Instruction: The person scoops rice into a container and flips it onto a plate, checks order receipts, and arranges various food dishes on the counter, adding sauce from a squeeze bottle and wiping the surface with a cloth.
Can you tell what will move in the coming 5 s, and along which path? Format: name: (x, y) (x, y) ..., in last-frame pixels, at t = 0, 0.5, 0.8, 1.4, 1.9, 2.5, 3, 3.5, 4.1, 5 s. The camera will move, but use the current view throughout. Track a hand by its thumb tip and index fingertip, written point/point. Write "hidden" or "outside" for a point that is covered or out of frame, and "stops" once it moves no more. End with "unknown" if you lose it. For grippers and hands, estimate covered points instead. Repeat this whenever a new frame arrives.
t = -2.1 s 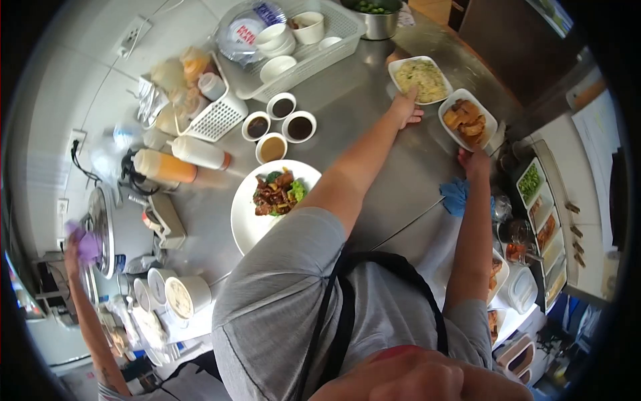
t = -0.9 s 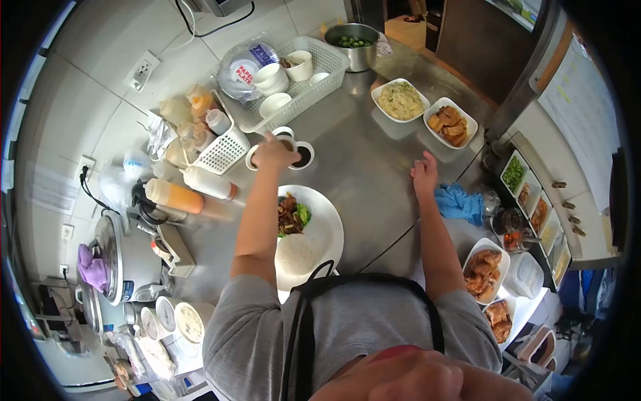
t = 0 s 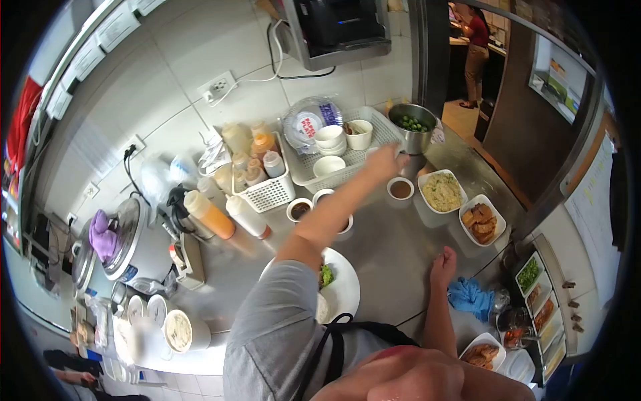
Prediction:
white order ticket: (88, 56) (88, 56) (88, 56) (88, 56) (88, 56) (116, 37) hidden hidden hidden hidden
left hand: (406, 163)/(396, 142) (194, 1)/outside outside (116, 26)/(122, 26) outside (134, 23)/(133, 25) outside outside outside (94, 168)/(100, 163)
right hand: (441, 256)/(443, 249) (439, 254)/(441, 249) (439, 254)/(440, 249) (437, 254)/(438, 249) (438, 253)/(437, 250) (436, 254)/(437, 251) (435, 255)/(436, 252) (436, 255)/(436, 252) (436, 254)/(436, 251) (246, 177)/(227, 219)

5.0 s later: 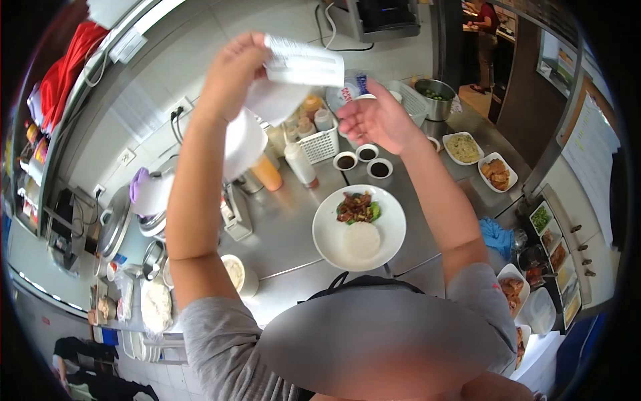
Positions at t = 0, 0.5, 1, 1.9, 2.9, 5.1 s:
long receipt strip: (285, 85) (205, 166) (207, 213) (199, 199) (233, 165) (161, 237)
left hand: (266, 49)/(273, 48) (175, 173)/(191, 175) (179, 206)/(190, 194) (185, 182)/(199, 181) (213, 136)/(234, 134) (143, 233)/(147, 229)
right hand: (367, 81)/(341, 114) (216, 138)/(218, 141) (268, 248)/(261, 231) (222, 196)/(221, 188) (220, 123)/(226, 116) outside

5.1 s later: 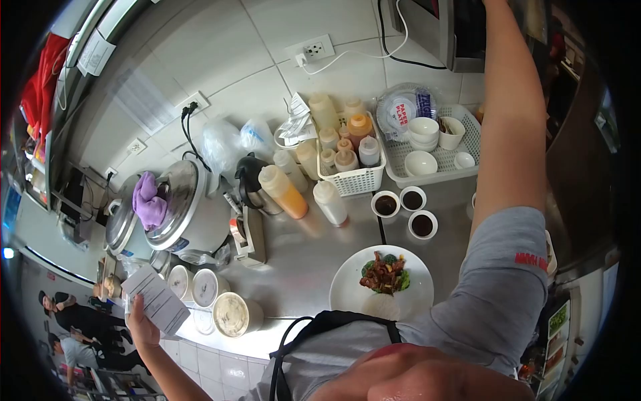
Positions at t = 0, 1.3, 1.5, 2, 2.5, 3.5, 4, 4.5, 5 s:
long receipt strip: (157, 299) (163, 381) (165, 389) (152, 388) (142, 400) outside hidden hidden hidden
left hand: (136, 297)/(141, 287) (152, 386)/(150, 376) (155, 394)/(151, 386) (143, 393)/(142, 383) outside/(138, 399) outside unknown
right hand: outside outside outside (89, 103)/(93, 78) (146, 393)/(144, 390) outside unknown

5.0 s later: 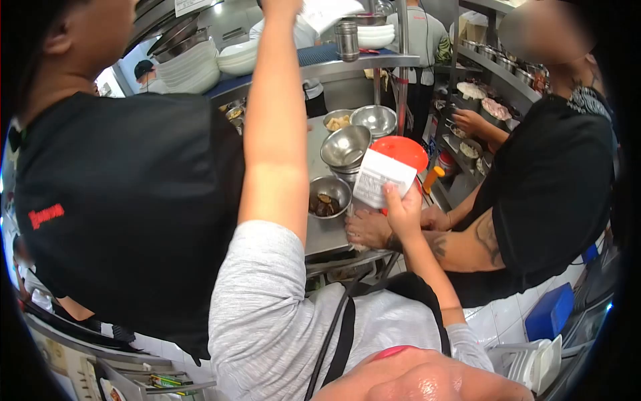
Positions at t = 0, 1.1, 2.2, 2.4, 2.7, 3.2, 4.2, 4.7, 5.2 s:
long receipt strip: (325, 12) (145, 66) (456, 300) (443, 302) (413, 291) (411, 165) (387, 209) (369, 210) (358, 223)
short order receipt: (384, 180) (353, 219) (483, 321) (466, 313) (432, 268) (450, 184) (413, 205) (395, 208) (384, 219)
small order slip: hidden hidden hidden hidden hidden (359, 114) (356, 134) (135, 47) hidden
left hand: outside (143, 68)/(145, 67) (455, 297)/(461, 284) (444, 299)/(451, 286) (405, 269)/(410, 250) (358, 131)/(363, 119) (339, 116)/(343, 114) outside (153, 36)/(162, 33)
right hand: (389, 185)/(388, 172) (357, 219)/(356, 213) (489, 322)/(484, 310) (474, 313)/(468, 300) (444, 268)/(442, 254) (445, 188)/(450, 182) (413, 209)/(415, 208) (397, 207)/(399, 204) (387, 220)/(387, 215)

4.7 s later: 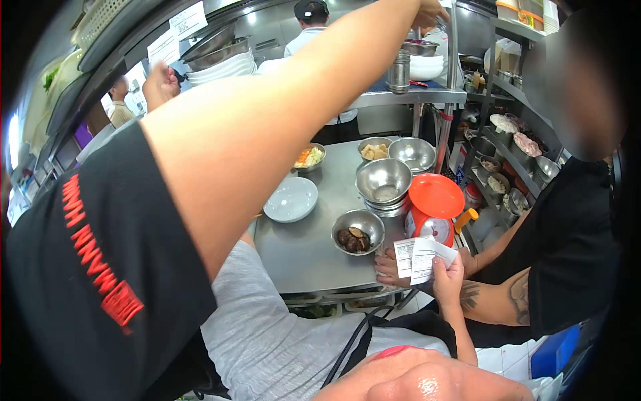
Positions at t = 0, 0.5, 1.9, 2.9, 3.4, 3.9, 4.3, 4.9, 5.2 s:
long receipt strip: (408, 258) (394, 271) hidden (608, 191) (595, 117) hidden hidden hidden hidden
short order receipt: (434, 258) (421, 268) hidden (610, 187) (603, 130) hidden hidden hidden hidden
left hand: (414, 5)/(436, 12) (186, 40)/(197, 38) unknown
right hand: (436, 258)/(438, 254) (424, 269)/(425, 264) unknown

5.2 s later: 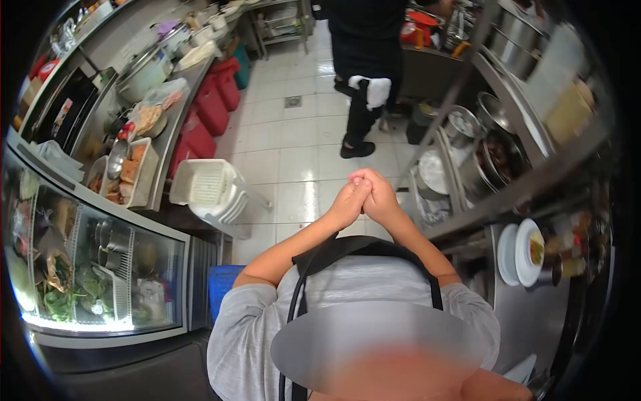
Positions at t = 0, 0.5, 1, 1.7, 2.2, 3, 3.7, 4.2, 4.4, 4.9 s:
blue cloth: hidden hidden hidden hidden outside outside outside (256, 1) outside (237, 5)
left hand: (365, 180)/(374, 196) (257, 153)/(258, 153) (225, 170)/(232, 173) (232, 25)/(230, 23) (245, 26)/(244, 20) (253, 3)/(250, 2) (248, 20)/(248, 23) (230, 10)/(232, 12) (221, 16)/(219, 19) (216, 20)/(213, 23)
right hand: (359, 181)/(356, 179) (318, 79)/(320, 87) (249, 63)/(249, 66) (258, 21)/(258, 23) (239, 17)/(235, 15) outside/(250, 4) outside (254, 1)/(252, 1) outside (234, 3)/(232, 4)

